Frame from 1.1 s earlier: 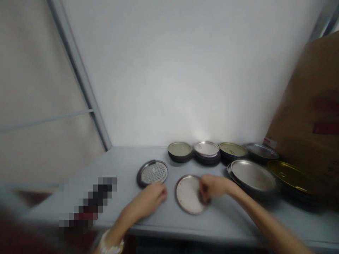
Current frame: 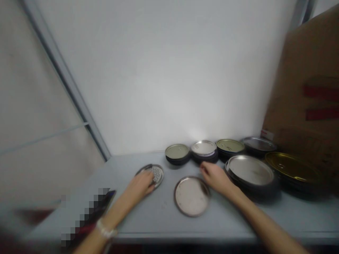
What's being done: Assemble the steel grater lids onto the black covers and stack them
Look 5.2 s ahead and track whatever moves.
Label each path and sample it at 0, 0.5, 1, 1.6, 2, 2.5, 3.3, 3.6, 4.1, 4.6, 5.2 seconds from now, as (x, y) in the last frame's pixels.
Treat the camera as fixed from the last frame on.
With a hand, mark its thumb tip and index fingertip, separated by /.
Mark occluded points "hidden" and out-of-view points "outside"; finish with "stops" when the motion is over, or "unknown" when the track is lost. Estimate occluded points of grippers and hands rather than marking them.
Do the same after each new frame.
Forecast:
plain round steel lid: (192, 196) (192, 196) (192, 196) (192, 196) (192, 196) (192, 196) (192, 196) (192, 196) (192, 196) (191, 209) (189, 210)
small perforated steel disc: (154, 175) (158, 178) (166, 185) (168, 186) (192, 194) (190, 196) (190, 196) (190, 196) hidden hidden hidden
steel grater lid: (152, 175) (152, 175) (152, 175) (152, 175) (152, 175) (154, 177) (156, 167) (166, 167) (195, 186) (191, 193) (190, 194)
left hand: (154, 184)/(153, 183) (153, 182)/(153, 178) (163, 200)/(166, 194) (163, 205)/(174, 171) (191, 215)/(200, 177) (172, 188)/(172, 183) (155, 178)/(155, 179) (159, 179)/(158, 180) (181, 177)/(181, 181) (178, 183)/(181, 185) (175, 182)/(175, 181)
right hand: (203, 170)/(202, 172) (203, 174)/(204, 179) (204, 174)/(204, 179) (204, 175)/(204, 180) (205, 171)/(205, 176) (202, 179)/(203, 179) (191, 193)/(196, 181) (191, 184)/(195, 177) (200, 211)/(204, 169) (196, 220)/(200, 181) (195, 218)/(198, 184)

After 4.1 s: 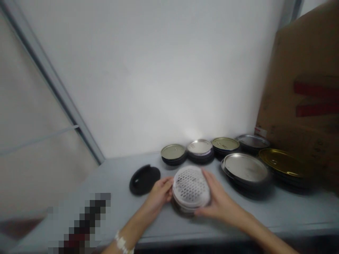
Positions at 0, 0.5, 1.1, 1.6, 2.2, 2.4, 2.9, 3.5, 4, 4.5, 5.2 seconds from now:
steel grater lid: (191, 187) (188, 194) (185, 196) (182, 189) (184, 194) (188, 197) (188, 200) (185, 202) hidden hidden hidden
round black cover: (145, 180) (145, 180) (145, 180) (149, 184) (175, 190) (179, 194) (186, 197) (189, 195) (185, 195) (185, 200) (186, 200)
left hand: (176, 178)/(177, 182) (174, 184)/(177, 186) (171, 183)/(171, 183) (138, 180)/(140, 175) (170, 179)/(175, 178) (175, 182)/(179, 184) (177, 186)/(183, 182) (179, 203)/(181, 191) (175, 197)/(172, 182) (186, 228)/(195, 205) (192, 182)/(192, 180)
right hand: (196, 211)/(200, 169) (193, 221)/(196, 181) (192, 219)/(194, 184) (184, 207)/(194, 184) (193, 210)/(194, 184) (197, 216)/(197, 186) (197, 223)/(199, 188) (202, 209)/(202, 185) (199, 182)/(195, 178) (213, 182)/(200, 171) (212, 180)/(209, 182)

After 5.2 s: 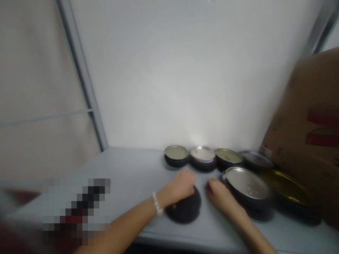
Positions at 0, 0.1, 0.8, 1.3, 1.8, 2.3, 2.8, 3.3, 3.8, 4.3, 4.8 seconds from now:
round black cover: (184, 203) (184, 204) (168, 194) stops
left hand: (191, 186)/(191, 185) (194, 191)/(193, 187) (155, 186)/(159, 189) (147, 205)/(148, 207) (141, 193)/(145, 199) (185, 180)/(186, 180) (190, 188)/(192, 190) (189, 186)/(192, 189) (189, 187)/(190, 191) (187, 190)/(191, 190) (187, 189)/(192, 189)
right hand: (211, 188)/(208, 190) (212, 189)/(209, 190) (212, 191)/(206, 187) (192, 185)/(191, 185) (190, 185)/(187, 186) (189, 180)/(187, 182) (191, 180)/(192, 187) (196, 178)/(191, 180) (192, 184)/(188, 188) stops

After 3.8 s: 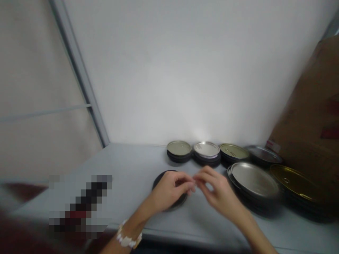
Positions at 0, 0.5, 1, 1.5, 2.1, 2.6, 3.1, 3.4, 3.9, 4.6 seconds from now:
left hand: (194, 184)/(195, 189) (191, 187)/(196, 187) (191, 187)/(196, 186) (191, 187)/(195, 187) (187, 181)/(191, 182) (185, 180)/(187, 182) (192, 182)/(194, 181) (195, 184)/(190, 184) (192, 187)/(189, 188) (188, 180)/(188, 182)
right hand: (197, 181)/(193, 185) (198, 180)/(194, 187) (197, 180)/(194, 186) (197, 180)/(192, 186) (200, 172)/(197, 174) (196, 180)/(189, 184) (198, 172)/(198, 174) (198, 173)/(197, 175) (198, 179)/(195, 182) (196, 182)/(190, 186)

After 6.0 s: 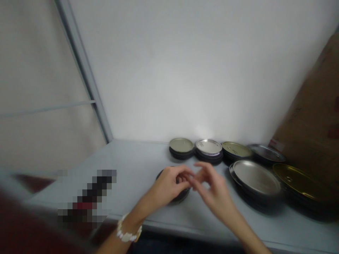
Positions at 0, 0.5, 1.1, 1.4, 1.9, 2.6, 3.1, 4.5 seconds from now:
small piece of clear tape: (190, 177) (184, 177) (176, 187) (166, 196) (170, 190) (174, 188) stops
left hand: (194, 184)/(197, 177) (187, 174)/(187, 174) (175, 189)/(176, 190) (162, 195)/(165, 197) (165, 190)/(168, 194) (169, 189)/(172, 192) stops
right hand: (192, 178)/(193, 168) (183, 180)/(184, 179) (180, 192)/(174, 194) (170, 201)/(165, 203) (176, 194)/(168, 194) (180, 191)/(173, 194) (182, 192)/(173, 192) (182, 194)/(173, 194)

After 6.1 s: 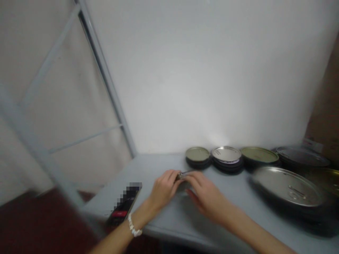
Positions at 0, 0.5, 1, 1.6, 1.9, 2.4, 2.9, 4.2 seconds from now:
steel grater lid: (185, 175) hidden hidden (143, 157) stops
round black cover: (183, 176) hidden hidden (144, 157) stops
pale green metal lid: (197, 154) (197, 154) (197, 154) (197, 154) (197, 154) (196, 186) (196, 198) (212, 180)
black cover with steel grater lid: hidden hidden hidden (202, 163) (200, 163) (198, 204) (193, 219) (180, 186)
right hand: (189, 190)/(183, 185) (221, 203)/(213, 196) (228, 210)/(222, 208) (231, 203)/(228, 206) (232, 202)/(229, 206) (228, 191)/(225, 193) (211, 183)/(208, 185) (223, 178)/(219, 174)

